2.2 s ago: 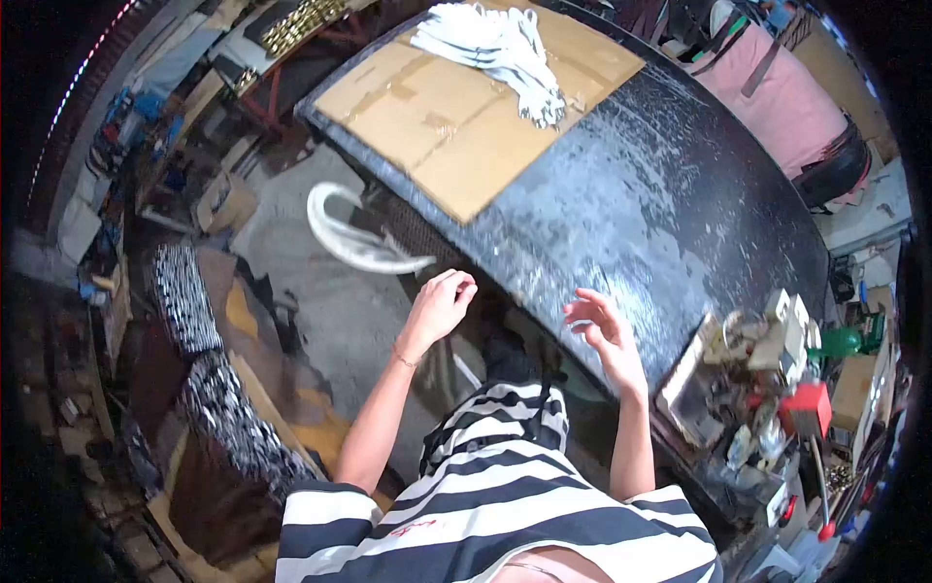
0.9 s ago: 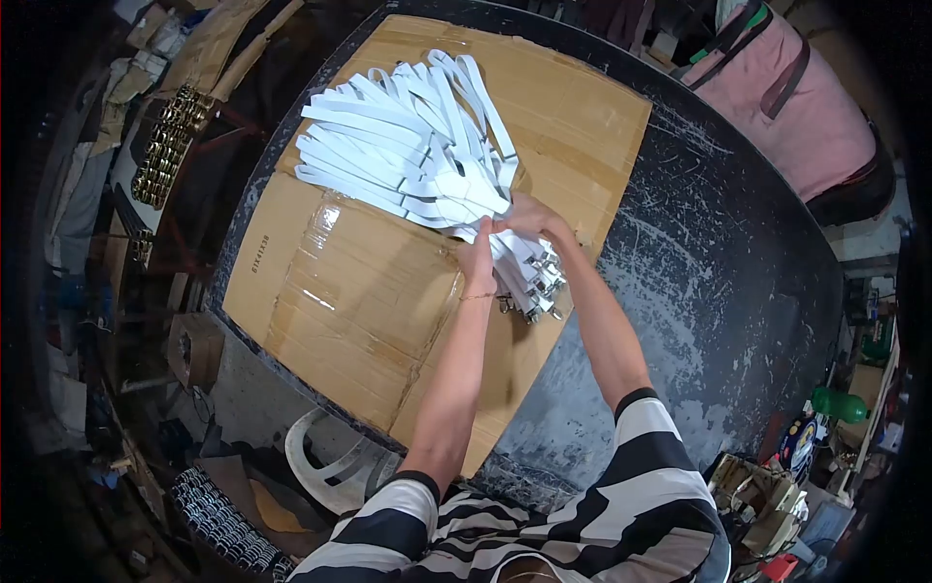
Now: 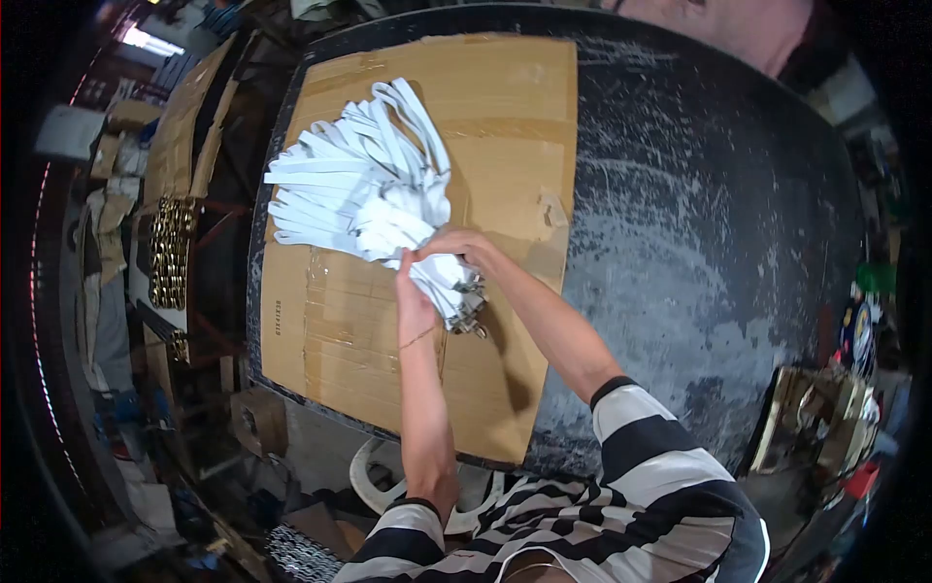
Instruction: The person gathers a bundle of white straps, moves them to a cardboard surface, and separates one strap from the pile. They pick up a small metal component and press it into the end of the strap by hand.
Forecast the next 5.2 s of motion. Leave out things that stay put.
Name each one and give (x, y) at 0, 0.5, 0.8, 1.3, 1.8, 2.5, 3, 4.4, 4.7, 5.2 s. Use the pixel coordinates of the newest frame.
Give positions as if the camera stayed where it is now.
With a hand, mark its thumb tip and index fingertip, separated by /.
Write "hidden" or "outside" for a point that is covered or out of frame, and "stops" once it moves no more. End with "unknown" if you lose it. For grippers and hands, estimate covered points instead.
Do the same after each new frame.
bundle of white suspender straps: (382, 204) (374, 233) (365, 237) (365, 257) (353, 337) (372, 509) outside hidden hidden hidden
left hand: (408, 245)/(433, 239) (350, 338)/(365, 334) (330, 307)/(347, 297) (416, 295)/(427, 290) (381, 343)/(412, 318) (353, 492)/(393, 446) outside unknown
right hand: (415, 258)/(425, 255) (360, 322)/(375, 303) (348, 320)/(366, 304) (384, 306)/(391, 298) (404, 347)/(418, 330) (385, 442)/(403, 399) unknown

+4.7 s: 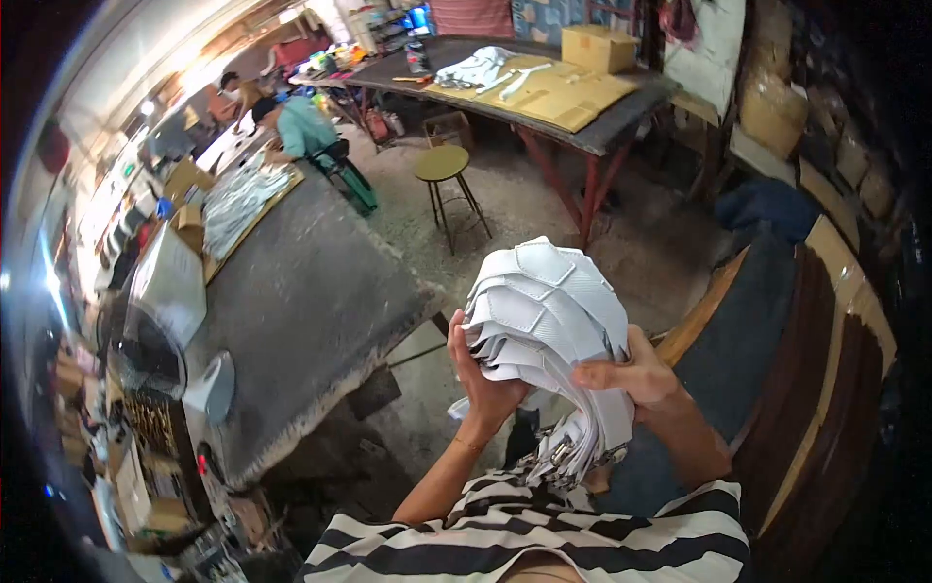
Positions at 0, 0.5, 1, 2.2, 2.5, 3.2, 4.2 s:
bundle of white suspender straps: (546, 328) (615, 148) (591, 33) (570, 8) (566, 26) (561, 90) (560, 84)
left hand: (545, 372)/(458, 333) (590, 163)/(541, 120) (574, 72)/(577, 76) (528, 68)/(525, 69) (512, 73)/(508, 76) (548, 79)/(557, 90) (534, 94)/(535, 92)
right hand: (575, 383)/(560, 350) (598, 80)/(599, 95) outside outside (558, 10)/(560, 15) (560, 80)/(571, 96) (563, 89)/(575, 91)

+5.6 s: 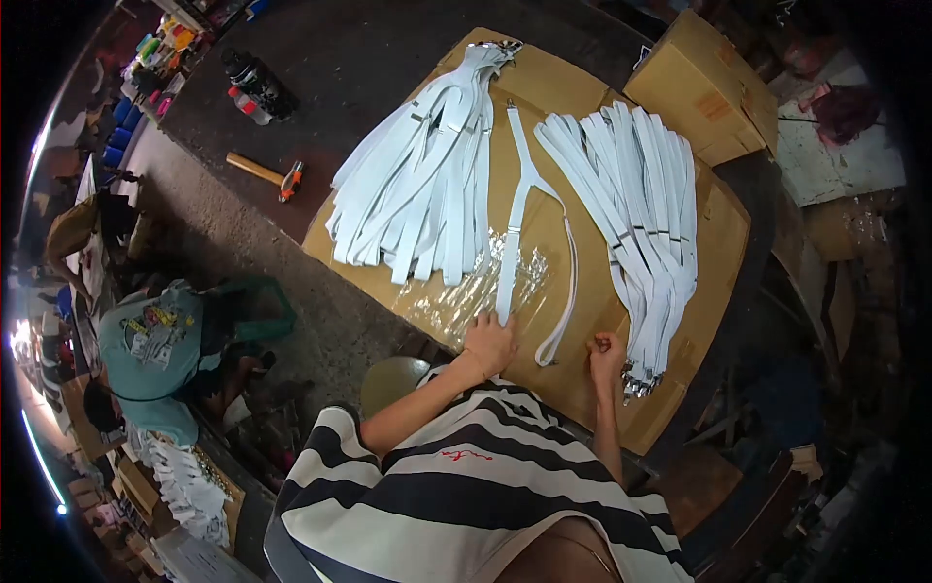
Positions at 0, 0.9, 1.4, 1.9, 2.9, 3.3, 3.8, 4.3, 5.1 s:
bundle of white suspender straps: (641, 233) (652, 226) (652, 224) (678, 241) (692, 279) (699, 287) stops
single white Y-shaped suspender strap: (529, 178) (536, 173) (536, 173) (536, 173) (536, 173) (536, 173) (526, 172) (526, 173) (611, 209)
left hand: (514, 344)/(507, 322) (619, 192)/(589, 181) (650, 202)/(619, 166) (677, 228)/(666, 183) (691, 211)/(684, 186) (612, 319)/(606, 308) (533, 351)/(524, 350) (543, 264)/(529, 255) (635, 232)/(641, 237)
right hand: (590, 343)/(599, 336) (713, 304)/(716, 306) (690, 200)/(702, 202) (698, 227)/(695, 223) (722, 276)/(739, 275) (699, 368)/(703, 366) (631, 369)/(635, 358) (594, 353)/(596, 346) (613, 372)/(611, 374)

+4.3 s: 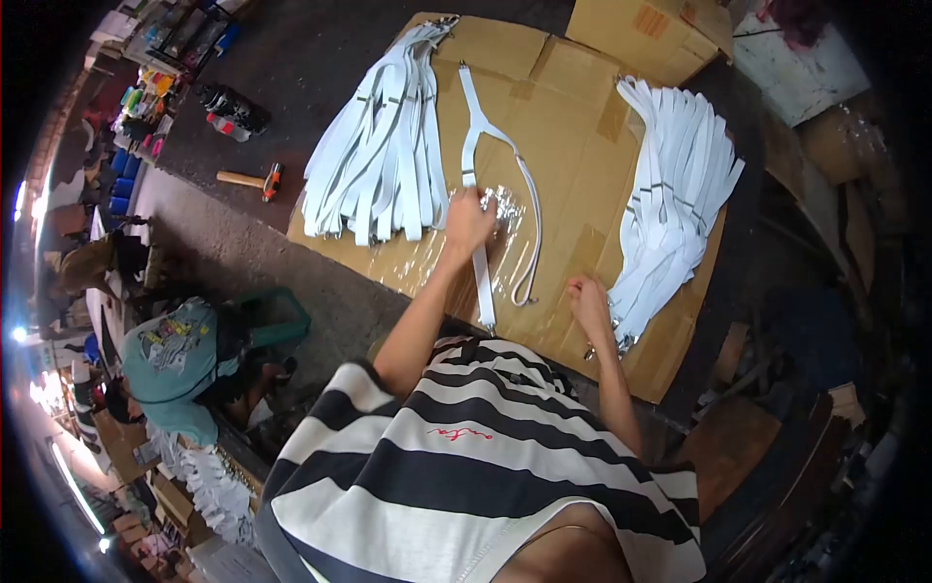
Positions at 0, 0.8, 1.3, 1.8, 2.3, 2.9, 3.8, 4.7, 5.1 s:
single white Y-shaped suspender strap: (478, 128) (549, 132) (560, 211) (573, 239) (566, 249) (524, 261) (546, 291) (537, 299) (546, 302)
small dark round piece: hidden hidden hidden hidden hidden hidden (597, 441) (564, 396) hidden
left hand: (493, 199)/(479, 195) (532, 121)/(546, 127) (513, 259)/(543, 285) (503, 314)/(563, 320) (522, 323)/(572, 327) (514, 306)/(521, 292) (520, 382)/(522, 353) (523, 382)/(522, 359) (559, 363)/(543, 354)
right hand: (576, 290)/(576, 282) (584, 297)/(583, 300) (646, 322)/(645, 325) (653, 321)/(652, 299) (626, 391)/(601, 360) (483, 532)/(512, 492) (564, 450)/(597, 436) (554, 410)/(579, 400) (575, 390)/(589, 385)

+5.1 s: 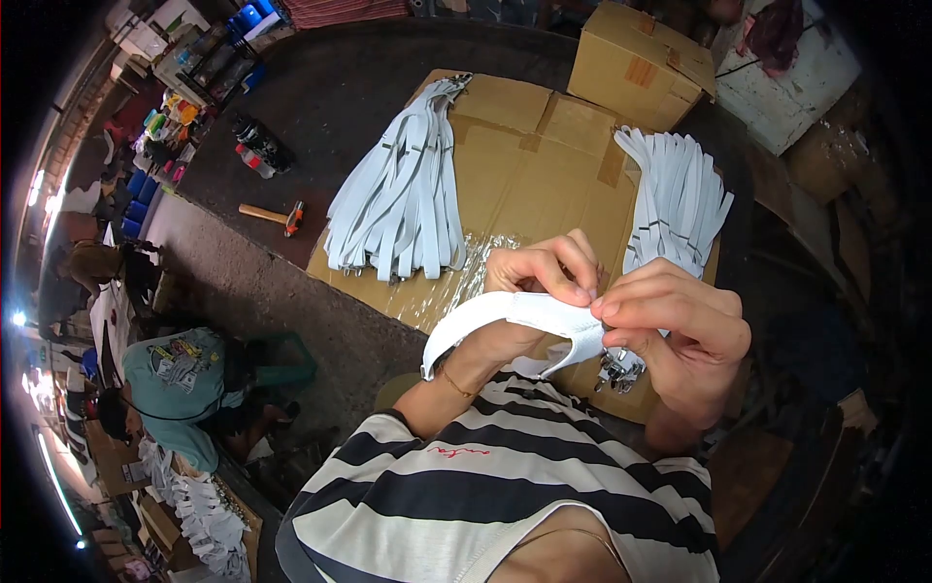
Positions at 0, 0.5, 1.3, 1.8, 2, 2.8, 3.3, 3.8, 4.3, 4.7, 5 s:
single white Y-shaped suspender strap: (561, 318) (568, 303) (547, 313) (530, 322) (530, 322) (539, 317) (548, 321) (566, 299) (580, 300) stops
small dark round piece: hidden hidden (587, 324) hidden hidden hidden (624, 289) hidden hidden hidden hidden
left hand: (586, 317)/(572, 312) (593, 303)/(582, 286) (564, 318)/(559, 301) (561, 315)/(546, 309) (557, 321)/(544, 307) (569, 318)/(555, 306) (573, 321)/(560, 310) (581, 325)/(595, 263) (562, 305)/(590, 301) (559, 303)/(592, 304) (560, 305)/(586, 294)
right hand: (601, 336)/(613, 320) (612, 313)/(615, 308) (589, 328)/(590, 309) (572, 312)/(576, 296) (562, 313)/(559, 301) (579, 332)/(577, 320) (620, 292)/(613, 279) (611, 330)/(595, 324) (613, 372)/(612, 350) (618, 378)/(617, 355) (605, 382)/(611, 358)

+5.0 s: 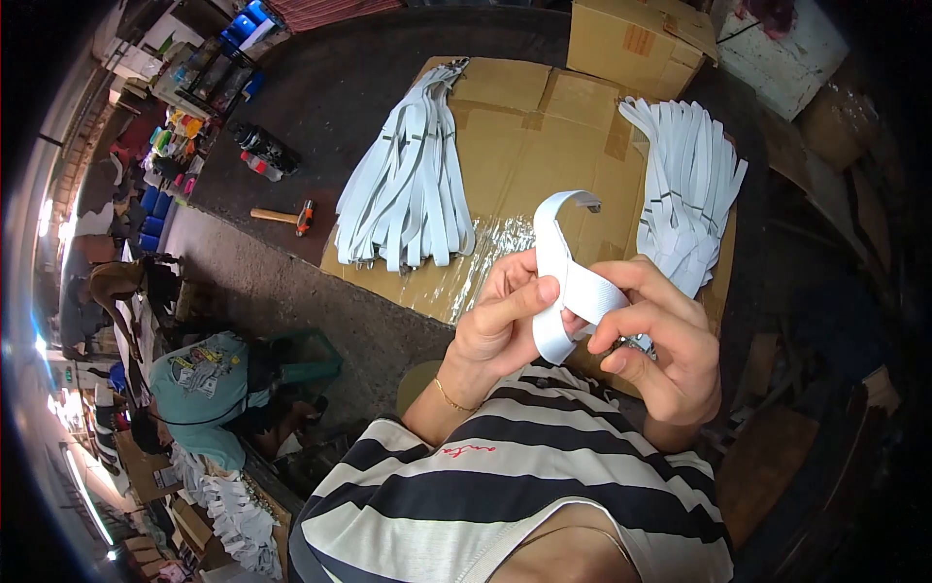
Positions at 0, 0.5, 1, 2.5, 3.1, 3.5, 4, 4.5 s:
single white Y-shaped suspender strap: (568, 281) (555, 296) (543, 312) (554, 329) (479, 414) (499, 425) (510, 381) (561, 358)
small dark round piece: hidden hidden hidden hidden (492, 418) (506, 444) (497, 402) (577, 354)
left hand: (543, 285)/(574, 272) (549, 304)/(561, 281) (541, 312)/(540, 294) (543, 371)/(568, 337) (479, 428)/(515, 400) (489, 434)/(531, 412) (493, 395)/(520, 374) (540, 370)/(565, 363)
right hand: (595, 368)/(600, 341) (566, 378)/(576, 379) (552, 413)/(558, 405) (598, 356)/(613, 295) (493, 478)/(495, 371) (497, 495)/(503, 413) (488, 455)/(496, 376) (574, 419)/(575, 326)

